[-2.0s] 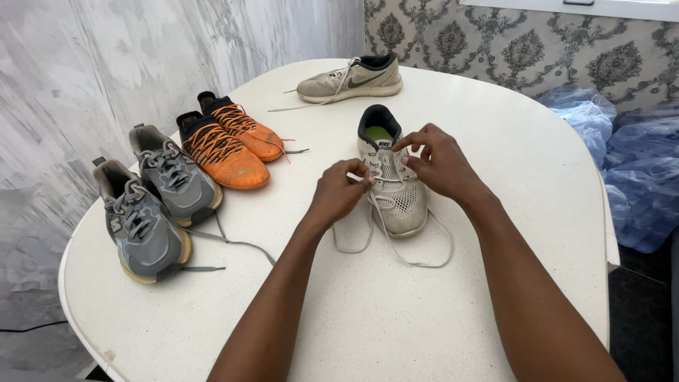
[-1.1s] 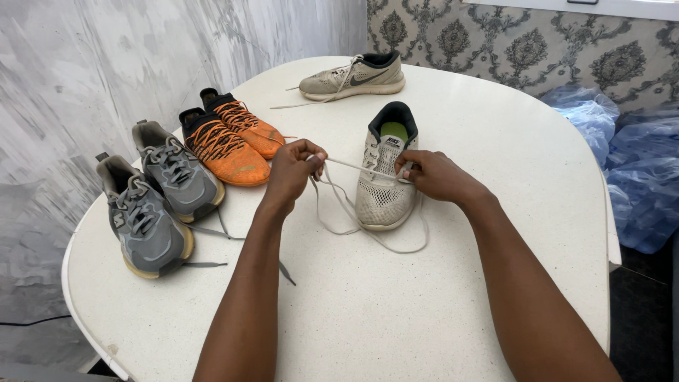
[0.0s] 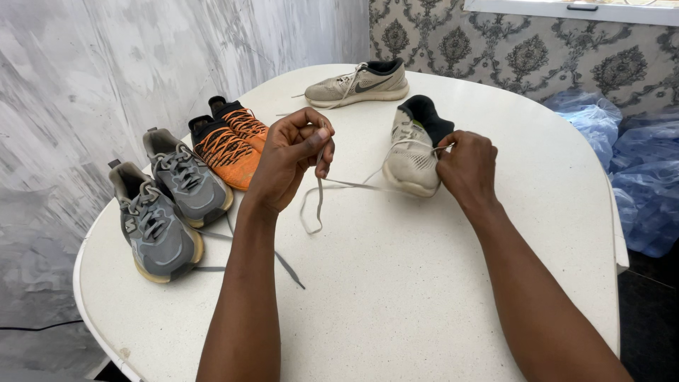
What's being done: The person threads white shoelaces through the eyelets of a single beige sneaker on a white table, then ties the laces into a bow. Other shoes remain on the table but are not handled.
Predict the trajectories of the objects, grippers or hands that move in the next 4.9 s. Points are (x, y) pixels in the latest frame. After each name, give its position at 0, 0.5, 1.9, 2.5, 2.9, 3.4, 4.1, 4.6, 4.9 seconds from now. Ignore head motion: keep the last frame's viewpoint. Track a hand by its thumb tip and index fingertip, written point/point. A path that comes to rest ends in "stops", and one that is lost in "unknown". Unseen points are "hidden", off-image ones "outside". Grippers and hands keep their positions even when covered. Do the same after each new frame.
beige Nike sneaker: (416, 149) (448, 150) (443, 152) (440, 174) (441, 182) stops
white shoelace: (355, 186) (356, 171) (384, 181) (391, 221) (383, 219) (379, 218) (424, 203) stops
left hand: (328, 128)/(327, 133) (257, 110)/(259, 115) (357, 142)/(360, 146) (380, 146)/(380, 150) (380, 132)/(382, 130) (337, 114)/(341, 111) (341, 130)/(342, 133) (390, 163)/(389, 165) (402, 159)/(401, 156)
right hand: (440, 156)/(440, 151) (461, 158)/(465, 154) (443, 176)/(429, 161) (444, 157)/(425, 157) (370, 171)/(367, 167) (408, 119)/(398, 132) (560, 90)/(578, 86) (489, 163)/(508, 157) (401, 161)/(394, 143)

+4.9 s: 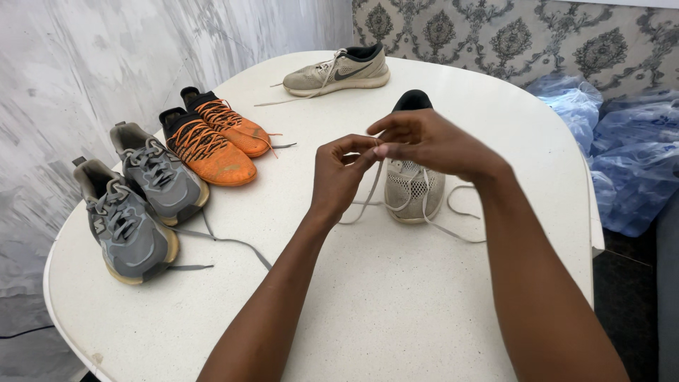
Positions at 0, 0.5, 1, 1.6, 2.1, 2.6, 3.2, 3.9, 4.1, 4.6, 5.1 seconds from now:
beige Nike sneaker: (414, 175) (414, 175) (391, 145) (390, 147) (406, 147) (395, 146) (394, 147) (396, 144) (407, 139) (405, 138) (403, 143)
white shoelace: (408, 194) (408, 189) (405, 187) (409, 185) (411, 186) (410, 183) stops
left hand: (380, 150)/(379, 147) (377, 161)/(375, 142) (386, 165)/(391, 153) (389, 166)/(394, 155) (390, 167)/(392, 159) (388, 167)/(390, 160) (386, 167)/(388, 158) (388, 166)/(390, 157) (387, 167)/(388, 158) (384, 166)/(393, 155) (384, 167)/(394, 157)
right hand: (378, 152)/(372, 134) (399, 147)/(403, 149) (411, 167)/(413, 167) (406, 169)/(404, 167) (406, 169)/(407, 168) (407, 166)/(406, 167) (404, 168)/(408, 170) (399, 164)/(402, 164) stops

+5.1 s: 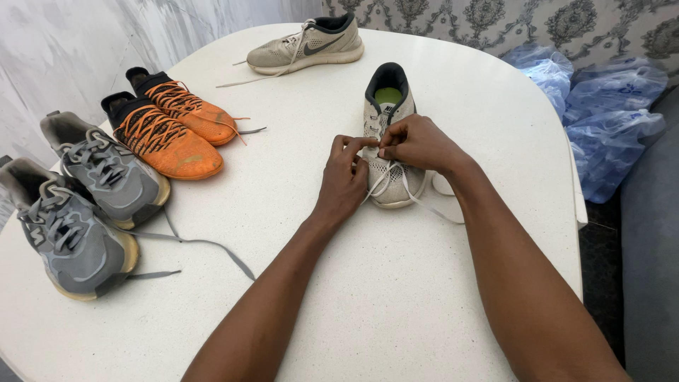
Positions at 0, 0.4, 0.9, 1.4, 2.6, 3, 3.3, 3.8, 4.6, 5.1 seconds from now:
white shoelace: (388, 173) (389, 173) (388, 173) (388, 173) (390, 173) (391, 174) (391, 174) (391, 174) (371, 159) (360, 147)
left hand: (364, 158)/(375, 146) (369, 158)/(366, 146) (363, 158)/(373, 141) (365, 156)/(366, 151) (366, 158)/(374, 142) (367, 157)/(371, 148) (367, 157)/(367, 152) (368, 154)/(370, 150) (253, 115)/(261, 114) (128, 117)/(134, 115)
right hand: (382, 156)/(383, 154) (386, 156)/(387, 157) (382, 157)/(386, 158) (383, 155)/(385, 157) (386, 155)/(387, 157) (384, 152)/(389, 158) (383, 154)/(387, 154) (380, 152)/(386, 153) (386, 140)/(378, 146) (392, 144)/(380, 142)

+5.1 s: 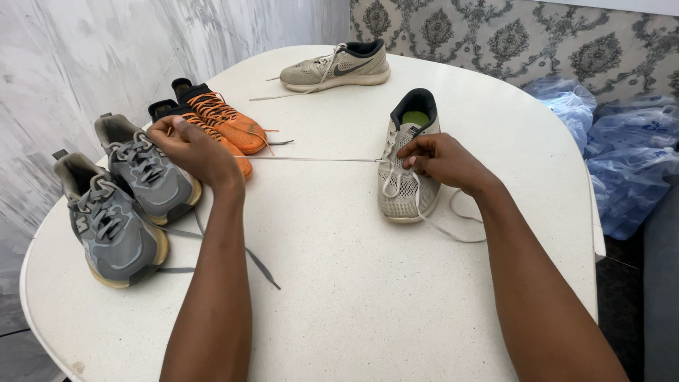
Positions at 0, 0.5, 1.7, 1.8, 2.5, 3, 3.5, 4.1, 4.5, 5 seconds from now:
white shoelace: (380, 162) (389, 172) (379, 159) (379, 158) (384, 161) (395, 165) (396, 159) (397, 161) (398, 161) (390, 163)
left hand: (174, 122)/(179, 121) (369, 162)/(366, 156) (278, 134)/(286, 142) (295, 138)/(293, 142) (375, 159)/(373, 160) (372, 157)/(373, 160) (364, 157)/(365, 162) (379, 165)/(374, 165) (376, 163)/(375, 152) (374, 157)/(373, 164)
right hand: (411, 162)/(399, 159) (401, 165)/(396, 160) (400, 163)/(397, 164) (398, 165)/(395, 163) (390, 162)/(393, 163) (409, 170)/(434, 176) (421, 159)/(426, 166) (418, 157)/(422, 158) (418, 155)/(418, 158) (392, 149)/(395, 152)

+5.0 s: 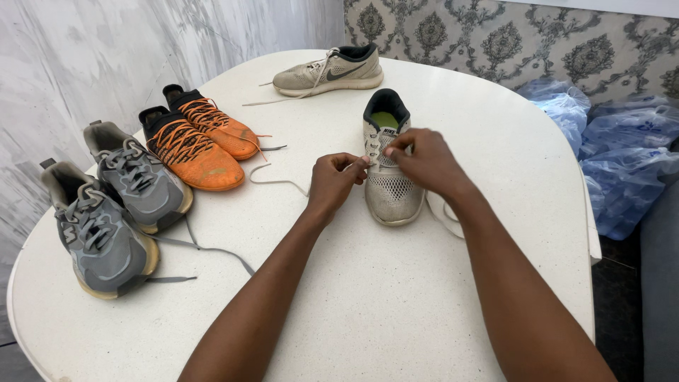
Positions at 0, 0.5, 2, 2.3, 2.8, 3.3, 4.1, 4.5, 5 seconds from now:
beige Nike sneaker: (392, 160) (387, 161) (380, 162) (382, 164) (384, 163) (389, 164) (376, 171) stops
white shoelace: (384, 168) (377, 168) (376, 165) (375, 171) (383, 167) (376, 168) (380, 170) (373, 167) (368, 173)
left hand: (368, 161)/(366, 168) (366, 168)/(367, 164) (373, 166)/(368, 171) (372, 174)/(369, 170) (379, 170)/(379, 162) (358, 169)/(361, 168) (321, 108)/(328, 100) (324, 97)/(329, 86) (320, 116)/(320, 110)
right hand: (386, 153)/(389, 157) (381, 162)/(386, 174) (382, 163)/(380, 168) (382, 168)/(381, 174) (387, 164)/(381, 160) (389, 162)/(378, 157) (415, 166)/(430, 174) (395, 119)/(404, 125) (384, 126)/(382, 125)

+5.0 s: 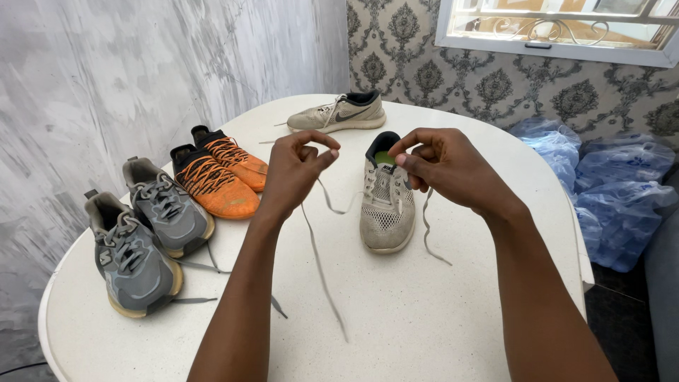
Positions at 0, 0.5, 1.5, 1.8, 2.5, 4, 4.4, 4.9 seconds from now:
white shoelace: (380, 202) (381, 203) (380, 197) (379, 196) (368, 189) (410, 198) (406, 205) (394, 204)
left hand: (337, 152)/(337, 146) (300, 182)/(288, 151) (382, 193)/(385, 189) (377, 185)/(380, 184) (335, 176)/(338, 178) (386, 184)/(393, 179) (383, 199)/(395, 186) (370, 191)/(372, 187)
right hand: (394, 162)/(392, 160) (395, 182)/(404, 176) (384, 181)/(377, 160) (385, 168)/(382, 150) (380, 205)/(367, 182) (448, 110)/(442, 121) (406, 163)/(405, 167) (386, 194)/(387, 199)

